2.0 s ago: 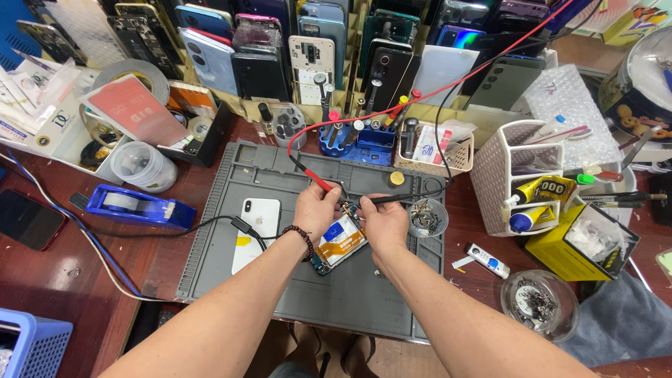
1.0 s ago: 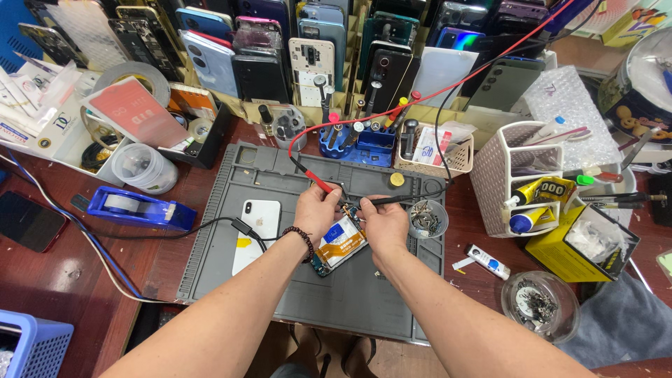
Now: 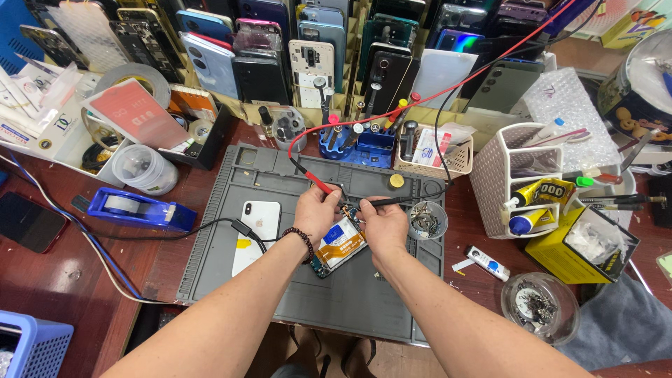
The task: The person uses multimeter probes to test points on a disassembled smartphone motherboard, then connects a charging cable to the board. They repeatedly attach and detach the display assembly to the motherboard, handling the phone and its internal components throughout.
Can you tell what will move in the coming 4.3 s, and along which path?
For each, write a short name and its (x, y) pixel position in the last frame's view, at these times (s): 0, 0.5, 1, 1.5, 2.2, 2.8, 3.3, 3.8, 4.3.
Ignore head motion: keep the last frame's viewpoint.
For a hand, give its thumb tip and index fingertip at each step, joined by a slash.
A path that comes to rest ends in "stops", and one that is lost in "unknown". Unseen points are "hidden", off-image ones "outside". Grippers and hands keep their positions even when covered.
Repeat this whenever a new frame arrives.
red multimeter probe: (320, 185) (324, 187) (328, 180) (335, 178) (351, 165) (656, 143) (643, 158) (616, 179) (616, 179)
black multimeter probe: (386, 202) (390, 204) (393, 197) (400, 195) (406, 166) outside (592, 155) (595, 171) (595, 171)
disassembled smartphone: (339, 243) (339, 243) (339, 243) (339, 243) (339, 243) (339, 243) (345, 232) (338, 243) (334, 172)
left hand: (339, 193)/(342, 193) (343, 195)/(345, 195) (346, 187)/(349, 188) (354, 186)/(356, 187) (366, 173)/(364, 171) (384, 204)/(371, 186) (357, 255)/(329, 220) (343, 239)/(337, 238) (320, 162)/(333, 155)
right hand: (363, 203)/(363, 202) (366, 206)/(366, 204) (371, 198)/(371, 196) (378, 196)/(379, 195) (383, 174)/(385, 169) (625, 144)/(631, 147) (578, 166)/(610, 147) (436, 219)/(430, 206) (358, 152)/(376, 119)

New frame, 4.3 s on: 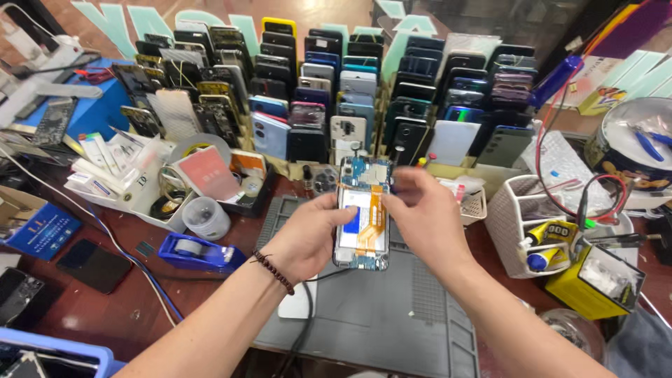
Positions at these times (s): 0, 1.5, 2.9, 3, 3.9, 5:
disassembled smartphone: (362, 213) (346, 205) (320, 183) (321, 182) (347, 155) (344, 157)
small thin flex cable: hidden (308, 145) (385, 258) (379, 253) stops
left hand: (354, 204)/(363, 199) (342, 199)/(349, 178) (310, 180)/(320, 169) (311, 182)/(321, 168) (330, 186)/(344, 169) (326, 188)/(339, 171)
right hand: (383, 196)/(395, 171) (349, 178)/(343, 164) (399, 264)/(403, 261) (396, 246)/(399, 244) (368, 145)/(360, 145) (361, 155)/(353, 147)

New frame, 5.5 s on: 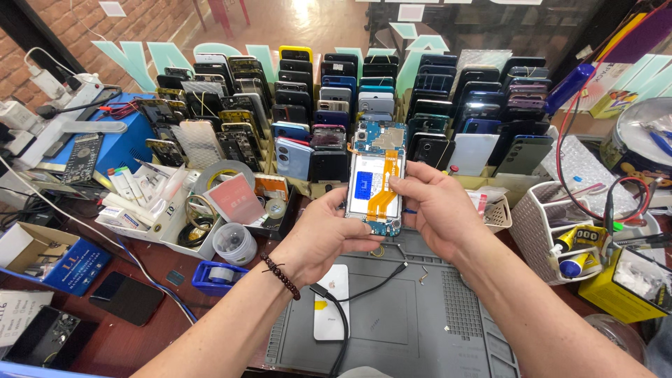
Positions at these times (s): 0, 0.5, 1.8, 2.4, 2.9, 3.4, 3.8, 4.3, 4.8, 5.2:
disassembled smartphone: (377, 180) (376, 182) (378, 201) (379, 202) (378, 198) (376, 198) (375, 202) (371, 200) (380, 197) (360, 180)
left hand: (370, 227)/(374, 197) (349, 180)/(368, 180) (363, 179)/(372, 184) (367, 179)/(373, 188) (362, 174)/(367, 177) (373, 170)/(376, 170) (378, 173)/(378, 172) (373, 171)/(374, 171) (377, 218)/(385, 200) (368, 208)/(373, 190)
right hand: (396, 179)/(385, 166) (394, 180)/(382, 167) (380, 177)/(379, 166) (379, 175)/(383, 167) (385, 167)/(379, 164) (391, 168)/(382, 166) (385, 171)/(378, 169) (382, 171)/(377, 170) (395, 175)/(385, 175) (386, 204)/(376, 202)

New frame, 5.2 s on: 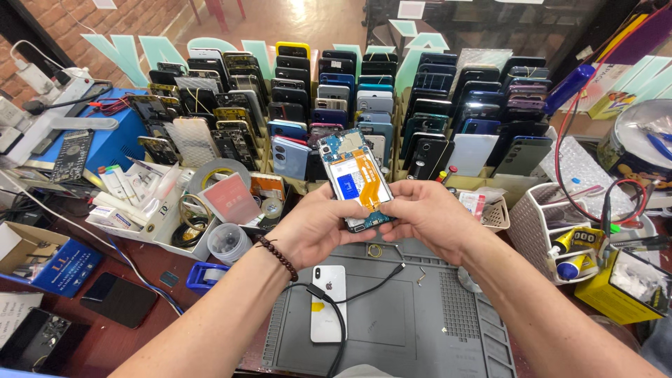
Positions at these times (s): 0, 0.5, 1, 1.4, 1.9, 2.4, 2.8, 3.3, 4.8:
disassembled smartphone: (356, 181) (351, 181) (360, 193) (362, 221) (381, 221) (388, 204) (385, 205) (387, 206) (394, 218)
small thin flex cable: (422, 276) (422, 276) (422, 276) (419, 280) (447, 183) (400, 176) (374, 183) (372, 181) hidden
left hand: (364, 209)/(369, 190) (366, 208)/(366, 189) (363, 202)/(370, 188) (355, 210)/(364, 204) (371, 210)/(380, 195) (368, 179)/(383, 179) (363, 176)/(382, 178) (367, 179)/(382, 180) (375, 196)/(384, 193)
right hand: (382, 205)/(372, 203) (376, 203)/(367, 199) (428, 219)/(428, 220) (418, 278)/(427, 273) (436, 186)/(432, 181) (389, 192)/(388, 181) (385, 200)/(382, 189) (385, 183)/(386, 176) (406, 182)/(423, 148)

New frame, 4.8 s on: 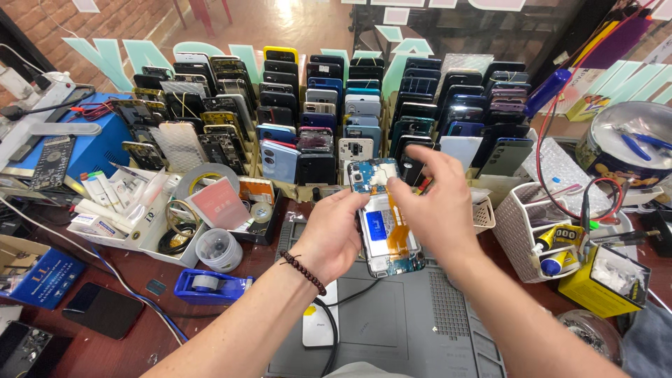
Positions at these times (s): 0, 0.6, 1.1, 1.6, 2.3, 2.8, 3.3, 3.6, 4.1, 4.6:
disassembled smartphone: (384, 217) (392, 224) (388, 229) (385, 229) (379, 231) (391, 234) (386, 235) stops
left hand: (365, 196)/(374, 193) (374, 198)/(389, 195) (372, 206)/(384, 201) (374, 207)/(378, 193) (361, 202)/(359, 205) (367, 207)/(367, 211) (367, 203)/(368, 207) (370, 204)/(369, 206) (368, 205)/(366, 206) (372, 207)/(367, 199)
right hand: (394, 182)/(411, 149) (382, 199)/(400, 160) (383, 200)/(396, 166) (380, 200)/(397, 167) (386, 201)/(404, 170) (390, 202)/(407, 172) (389, 212)/(401, 173) (386, 209)/(401, 178) (384, 207)/(400, 179) (383, 203)/(397, 171)

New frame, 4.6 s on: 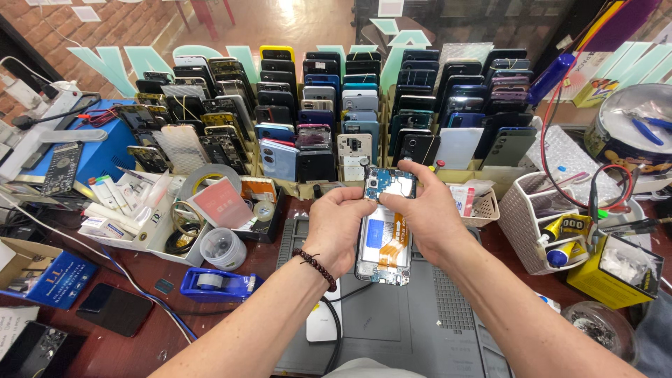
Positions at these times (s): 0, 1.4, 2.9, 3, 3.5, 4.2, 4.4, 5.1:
disassembled smartphone: (386, 227) (384, 226) (267, 216) (242, 229) (147, 267) (86, 304) (77, 307) (77, 297)
left hand: (372, 202)/(368, 193) (371, 199)/(367, 196) (241, 192)/(267, 193) (225, 202)/(250, 200) (116, 242)/(151, 232) (38, 288)/(73, 274) (30, 291)/(64, 276) (31, 282)/(64, 270)
right hand: (383, 197)/(397, 164) (382, 200)/(395, 165) (263, 193)/(257, 184) (249, 199)/(240, 194) (158, 228)/(148, 224) (92, 263)/(88, 261) (80, 264)/(74, 258) (75, 257)/(75, 248)

